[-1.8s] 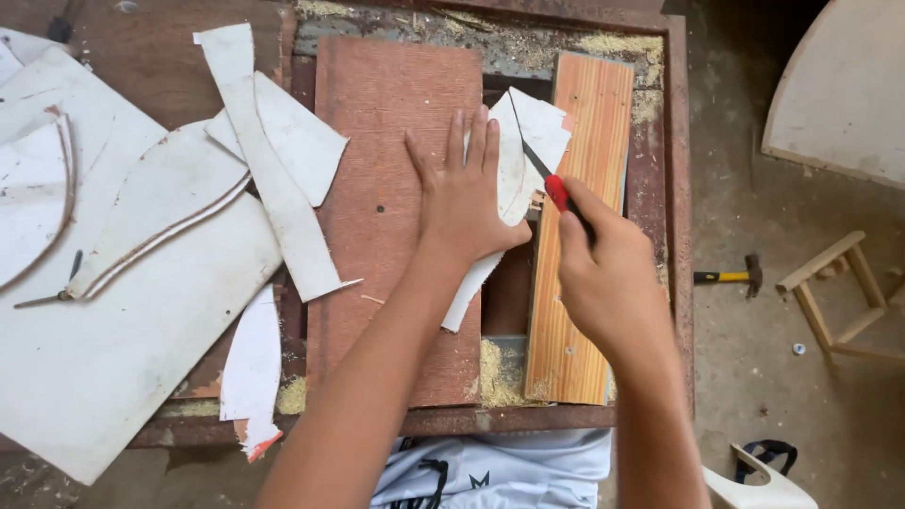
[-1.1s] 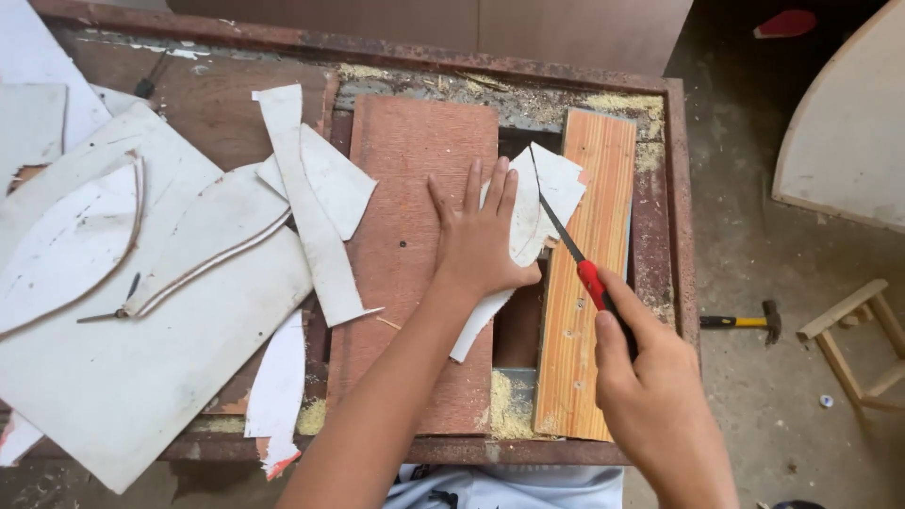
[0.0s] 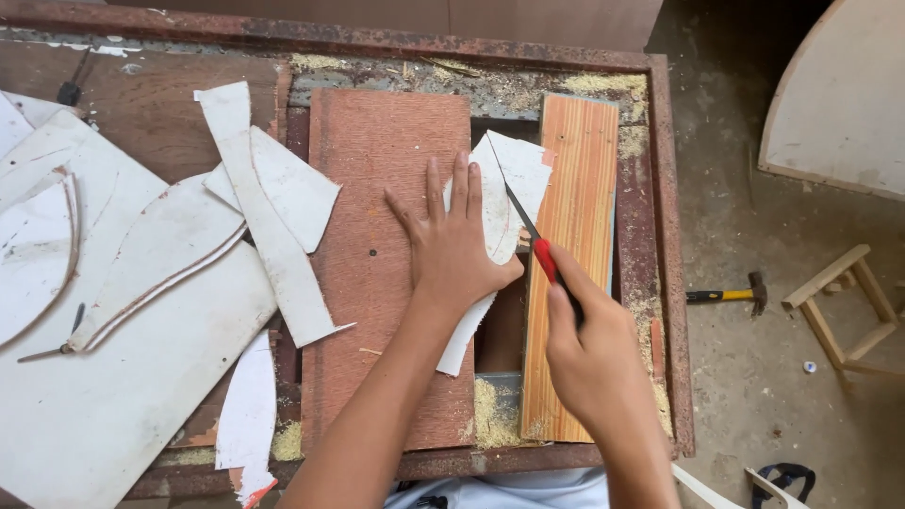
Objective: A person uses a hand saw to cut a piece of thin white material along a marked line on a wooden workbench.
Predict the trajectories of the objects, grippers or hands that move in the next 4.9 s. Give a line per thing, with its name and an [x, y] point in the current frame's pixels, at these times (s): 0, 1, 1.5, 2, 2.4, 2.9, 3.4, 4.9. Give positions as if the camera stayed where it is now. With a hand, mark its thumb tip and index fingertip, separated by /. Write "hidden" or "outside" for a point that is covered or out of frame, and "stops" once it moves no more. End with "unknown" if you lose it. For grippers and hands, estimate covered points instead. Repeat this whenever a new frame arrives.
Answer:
hand saw with red and black handle: [543, 252] [523, 235] [574, 293] [531, 235] [539, 246] [584, 300] [542, 229] [520, 205]
right hand: [559, 296]/[547, 247] [533, 285]/[530, 236] [593, 352]/[588, 293] [541, 284]/[534, 237] [550, 298]/[546, 250] [600, 355]/[586, 286] [550, 255]/[551, 221] [529, 228]/[524, 197]

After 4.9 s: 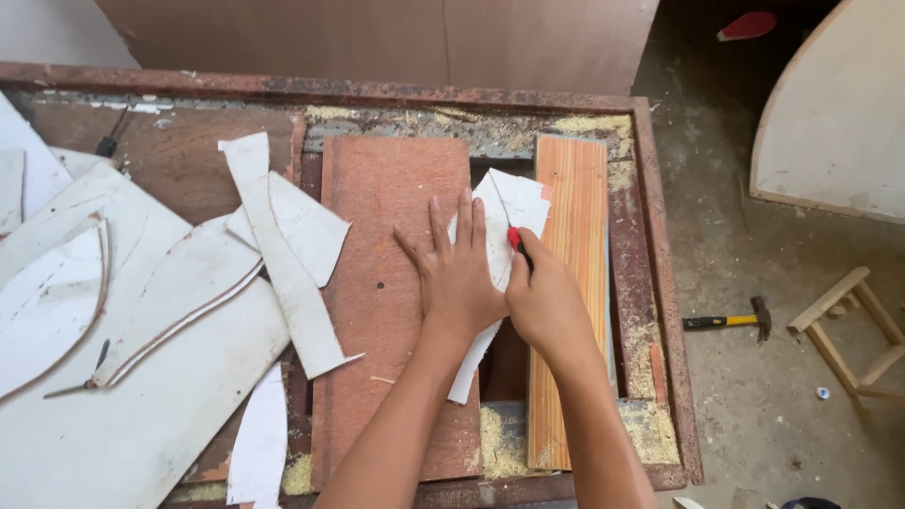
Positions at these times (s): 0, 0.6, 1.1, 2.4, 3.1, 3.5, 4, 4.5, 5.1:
hand saw with red and black handle: [515, 238] [553, 301] [517, 243] [524, 273] [513, 293] [527, 303] [553, 313] [531, 290] [572, 352]
thin white board with marked curved line: [495, 277] [498, 275] [494, 274] [491, 292] [491, 305] [494, 301] [500, 302] stops
left hand: [521, 267]/[474, 200] [528, 282]/[477, 196] [518, 284]/[474, 200] [490, 251]/[470, 197] [484, 248]/[470, 195] [484, 248]/[471, 195] [493, 245]/[478, 196] stops
right hand: [523, 259]/[518, 230] [557, 330]/[544, 282] [531, 258]/[530, 232] [530, 328]/[526, 273] [520, 357]/[505, 337] [540, 362]/[520, 337] [576, 371]/[570, 320] [551, 339]/[544, 293] [605, 419]/[594, 367]

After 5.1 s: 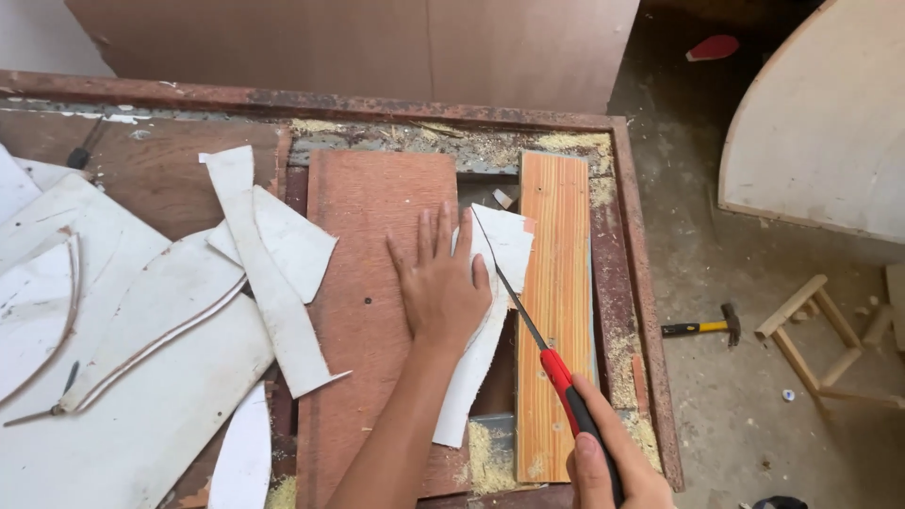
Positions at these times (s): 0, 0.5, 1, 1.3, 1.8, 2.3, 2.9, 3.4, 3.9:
hand saw with red and black handle: [554, 366] [503, 280] [499, 276] [497, 273] [536, 351] [519, 300] [501, 282] [506, 291] hidden
left hand: [481, 260]/[467, 211] [479, 258]/[464, 209] [480, 258]/[465, 209] [478, 259]/[464, 209] [481, 256]/[464, 207] [478, 258]/[462, 209] [480, 261]/[466, 213] [471, 258]/[448, 212] [475, 256]/[453, 212]
right hand: [587, 432]/[576, 380] [518, 319]/[515, 286] unknown

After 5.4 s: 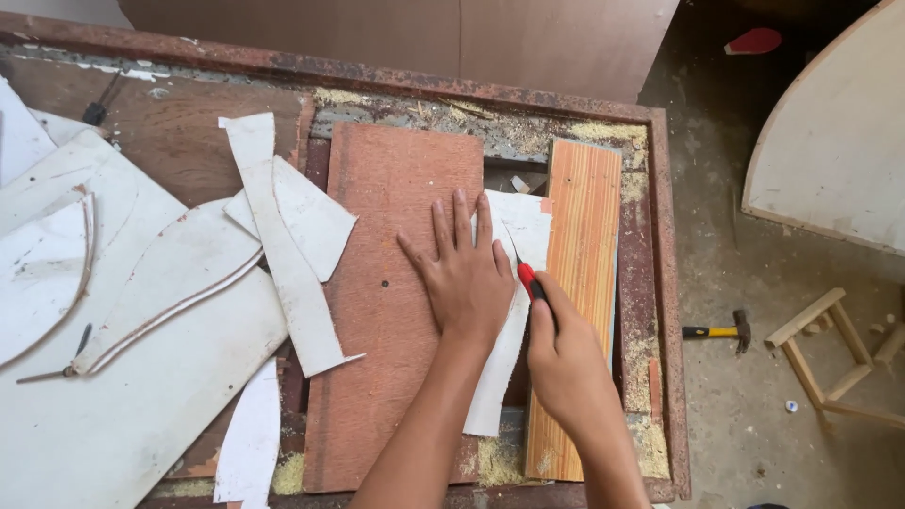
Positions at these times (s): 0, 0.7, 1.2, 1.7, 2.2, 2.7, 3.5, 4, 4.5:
hand saw with red and black handle: [526, 274] [526, 281] [542, 305] [534, 287] [526, 270] [525, 282] [566, 289] [606, 356] [599, 365]
right hand: [546, 311]/[534, 279] [523, 326]/[536, 285] [550, 370]/[558, 324] unknown

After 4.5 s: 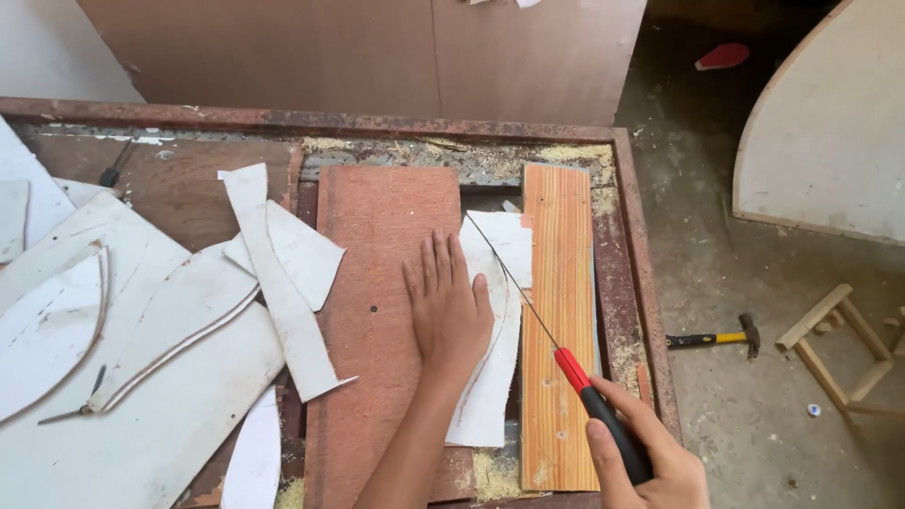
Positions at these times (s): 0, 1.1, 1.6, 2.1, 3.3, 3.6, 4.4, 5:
hand saw with red and black handle: [570, 366] [719, 373] hidden hidden [508, 291] [511, 293] [513, 306] [521, 319]
left hand: [480, 273]/[453, 232] [493, 285]/[464, 241] [491, 279]/[469, 237] [490, 284]/[479, 245] [485, 289]/[473, 242] [488, 290]/[475, 244] [490, 295]/[484, 250] [493, 292]/[485, 246]
right hand: [593, 420]/[594, 381] [751, 475]/[730, 408] unknown

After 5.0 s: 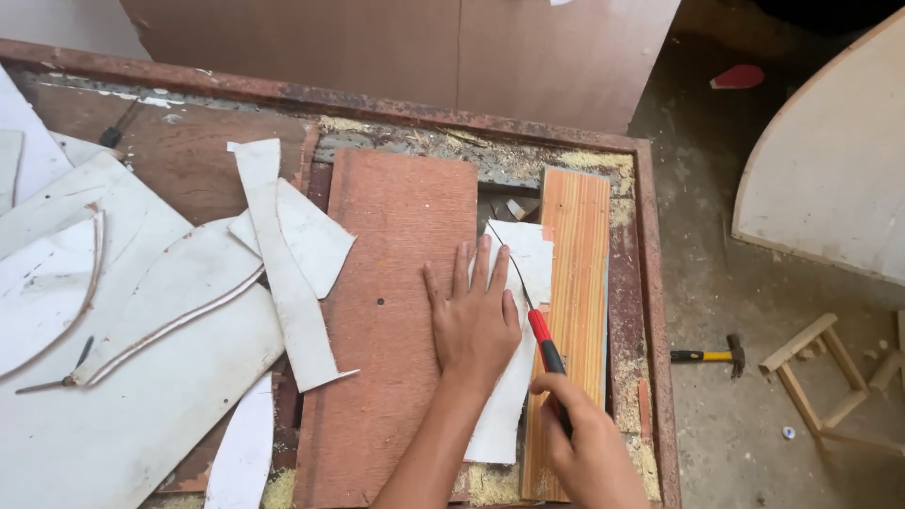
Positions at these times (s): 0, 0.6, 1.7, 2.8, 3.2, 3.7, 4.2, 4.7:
hand saw with red and black handle: [537, 324] [550, 319] [592, 404] [537, 299] [548, 321] [575, 352] [612, 355] [675, 378]
thin white board with marked curved line: [511, 339] [511, 345] [507, 339] [515, 335] [518, 349] [523, 372] [541, 375] [584, 348]
left hand: [509, 293]/[505, 246] [509, 294]/[498, 243] [507, 292]/[498, 244] [511, 291]/[504, 245] [513, 300]/[480, 247] [524, 336]/[513, 295] [542, 343]/[523, 333] [586, 339]/[578, 323]
right hand: [548, 398]/[534, 379] [571, 361]/[550, 331] [614, 464]/[615, 403] [550, 319]/[546, 287] [548, 367]/[550, 329] [602, 405]/[599, 363] [608, 425]/[613, 382] [660, 470]/[636, 440]

